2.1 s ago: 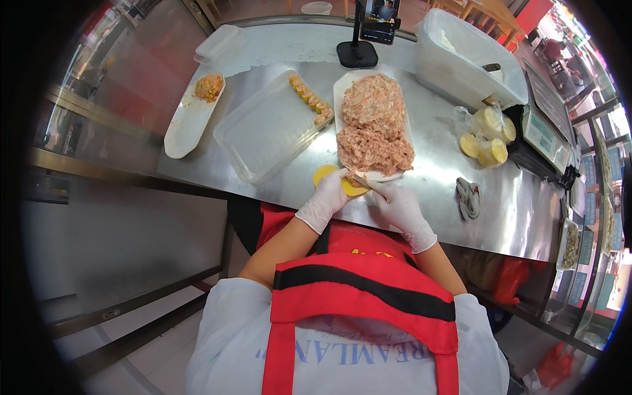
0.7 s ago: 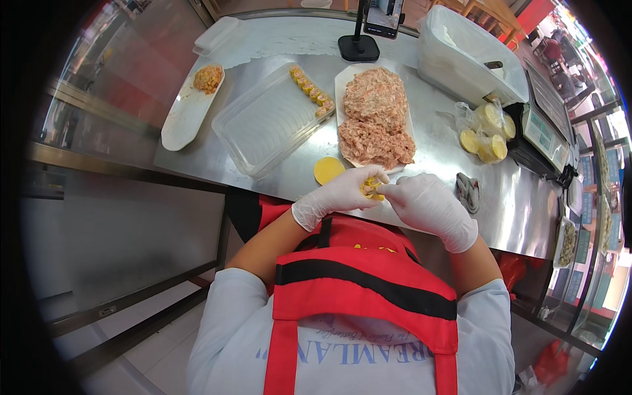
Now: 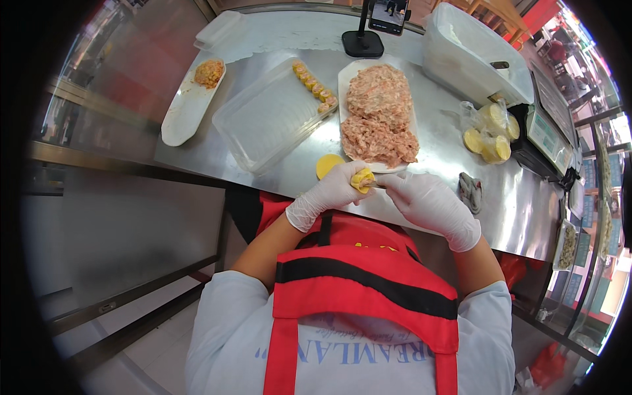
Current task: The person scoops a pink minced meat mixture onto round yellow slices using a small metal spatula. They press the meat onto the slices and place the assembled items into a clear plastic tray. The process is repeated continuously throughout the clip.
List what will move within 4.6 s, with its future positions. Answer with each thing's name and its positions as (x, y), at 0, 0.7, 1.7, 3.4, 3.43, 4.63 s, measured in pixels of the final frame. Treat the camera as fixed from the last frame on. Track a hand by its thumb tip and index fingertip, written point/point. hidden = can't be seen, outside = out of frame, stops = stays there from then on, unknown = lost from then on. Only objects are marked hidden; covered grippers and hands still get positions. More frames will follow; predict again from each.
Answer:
small metal spatula: (375, 184) (378, 191) (401, 184) (378, 180) (377, 180) (377, 175)
left hand: (374, 196)/(372, 185) (365, 207)/(369, 194) (374, 195)/(369, 190) (371, 190)/(367, 181) (374, 190)/(371, 181) (372, 185)/(370, 173)
right hand: (397, 192)/(383, 181) (394, 195)/(386, 193) (423, 194)/(413, 185) (392, 185)/(379, 180) (391, 186)/(377, 179) (408, 188)/(395, 176)

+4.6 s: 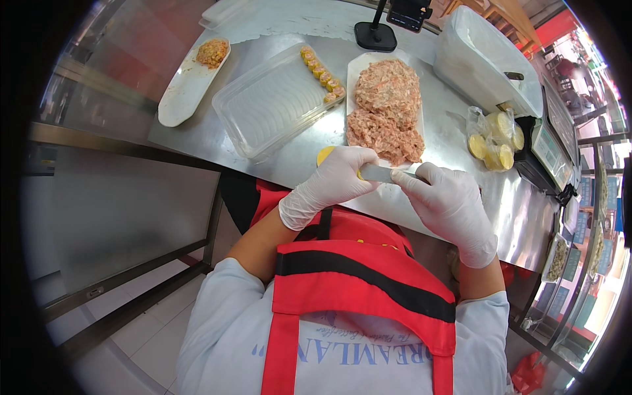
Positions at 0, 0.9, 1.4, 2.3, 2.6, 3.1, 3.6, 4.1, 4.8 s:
small metal spatula: (385, 175) (397, 166) (392, 175) (398, 170) (377, 169) (406, 165) (381, 157) (380, 160) (401, 158)
yellow dumpling wrapper with meat filling: (360, 173) (356, 154) (357, 166) (349, 160) (351, 153) (354, 142) (351, 148) (349, 150) (348, 144)
left hand: (376, 183)/(376, 170) (379, 164)/(375, 155) (378, 181)/(365, 173) (377, 173)/(371, 165) (378, 172)/(367, 165) (364, 153)/(371, 125) (376, 156)/(368, 149) (370, 158)/(358, 154) (373, 156)/(371, 144)
right hand: (415, 191)/(403, 178) (417, 185)/(408, 169) (415, 188)/(408, 176) (414, 189)/(408, 170) (399, 186)/(392, 172) (416, 182)/(413, 166) (400, 176)/(394, 158) (399, 177)/(393, 164) (415, 179)/(412, 162)

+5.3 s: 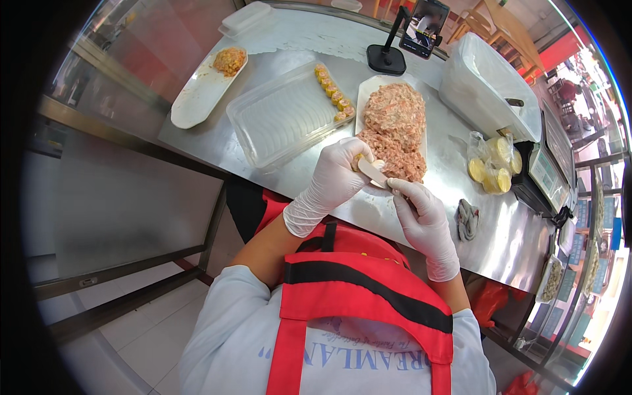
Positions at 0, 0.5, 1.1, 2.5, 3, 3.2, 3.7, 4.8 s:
small metal spatula: (380, 178) (392, 178) (414, 180) (386, 187) (380, 181) (399, 186) (432, 200) (425, 201)
yellow dumpling wrapper with meat filling: (358, 162) (358, 166) (357, 164) (347, 158) (337, 153) (316, 141) (283, 131) (320, 113)
left hand: (379, 167)/(365, 163) (382, 176)/(383, 160) (378, 181)/(374, 161) (365, 164)/(355, 162) (359, 154)/(345, 155) (334, 141)/(327, 143) (276, 110)/(282, 123) (323, 120)/(326, 110)
right hand: (397, 199)/(393, 184) (407, 197)/(404, 181) (427, 197)/(423, 180) (403, 201)/(398, 188) (394, 201)/(387, 186) (405, 201)/(400, 186) (430, 212)/(435, 202) (426, 213)/(429, 203)

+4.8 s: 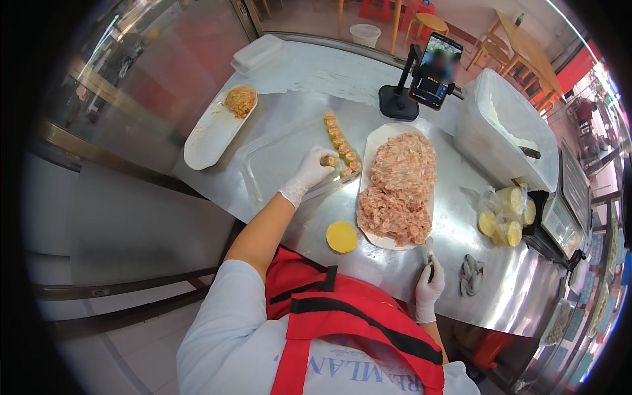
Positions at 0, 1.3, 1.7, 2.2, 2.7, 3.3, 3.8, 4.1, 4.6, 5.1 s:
small metal spatula: (430, 255) (438, 258) (423, 258) (426, 263) (431, 268) (430, 265) (433, 263) (430, 260) (433, 258) (437, 262)
yellow dumpling wrapper with meat filling: (329, 161) (343, 153) stops
left hand: (331, 169)/(335, 158) (322, 178)/(322, 163) (325, 199)/(324, 176) (329, 185)/(324, 163) (325, 192)/(325, 166) (324, 197)/(322, 170) (325, 189)/(323, 166) (325, 205)/(324, 184) (330, 245)/(337, 228) (339, 248)/(344, 241)
right hand: (429, 267)/(434, 257) (431, 267)/(440, 261) (420, 268)/(425, 262) (422, 272)/(431, 265) (426, 274)/(433, 270) (425, 277)/(433, 273) (426, 274)/(434, 273) (426, 272)/(432, 268) (426, 270)/(430, 266) (430, 271)/(431, 273)

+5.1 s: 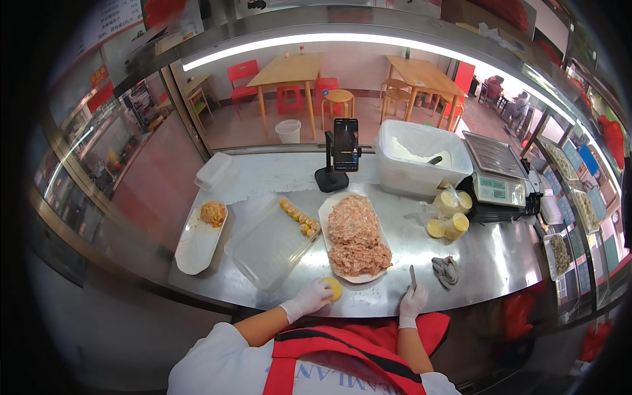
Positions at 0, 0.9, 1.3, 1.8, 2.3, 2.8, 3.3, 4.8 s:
small metal spatula: (413, 277) (413, 277) (395, 283) (356, 281) (344, 280) (343, 276) (342, 275) (346, 280)
yellow dumpling wrapper with meat filling: (333, 288) (331, 287) (316, 273) (336, 283) (327, 274) (331, 277) stops
left hand: (329, 302)/(332, 295) (330, 298)/(330, 295) (302, 267)/(313, 265) (333, 276)/(338, 276) (325, 266)/(331, 265) (329, 263)/(337, 263) (326, 259)/(333, 261) (328, 264)/(341, 262)
right hand: (411, 287)/(413, 288) (412, 286)/(413, 286) (393, 287)/(391, 280) (358, 285)/(355, 278) (349, 289)/(345, 281) (351, 280)/(346, 275) (350, 282)/(347, 276) (363, 289)/(355, 282)

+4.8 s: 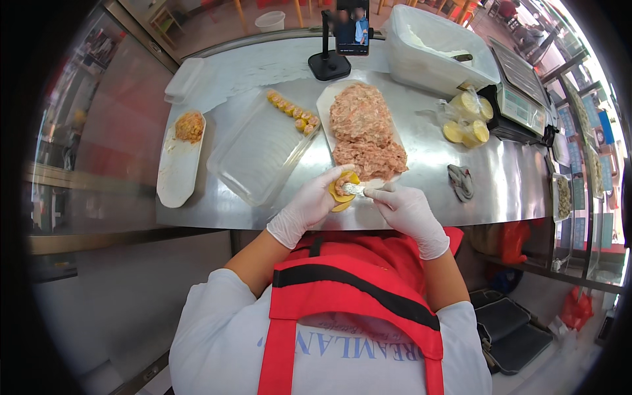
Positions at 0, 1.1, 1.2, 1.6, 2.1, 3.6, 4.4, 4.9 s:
small metal spatula: (358, 191) (376, 205) (376, 206) (380, 208) (380, 206) (386, 190) (398, 194) (380, 198)
yellow dumpling wrapper with meat filling: (344, 186) (369, 205) (368, 205) (373, 208) (370, 207) (360, 188) (335, 183) (329, 183)
left hand: (335, 171)/(349, 166) (375, 215)/(375, 202) (375, 216)/(376, 202) (376, 224)/(396, 205) (374, 219)/(381, 199) (382, 197)/(379, 187) (346, 200)/(348, 174) (342, 188)/(345, 181)
right hand: (379, 202)/(370, 194) (403, 215)/(395, 211) (403, 215)/(395, 212) (403, 218)/(393, 211) (404, 214)/(394, 207) (415, 207)/(406, 190) (412, 211)/(408, 198) (397, 212)/(391, 199)

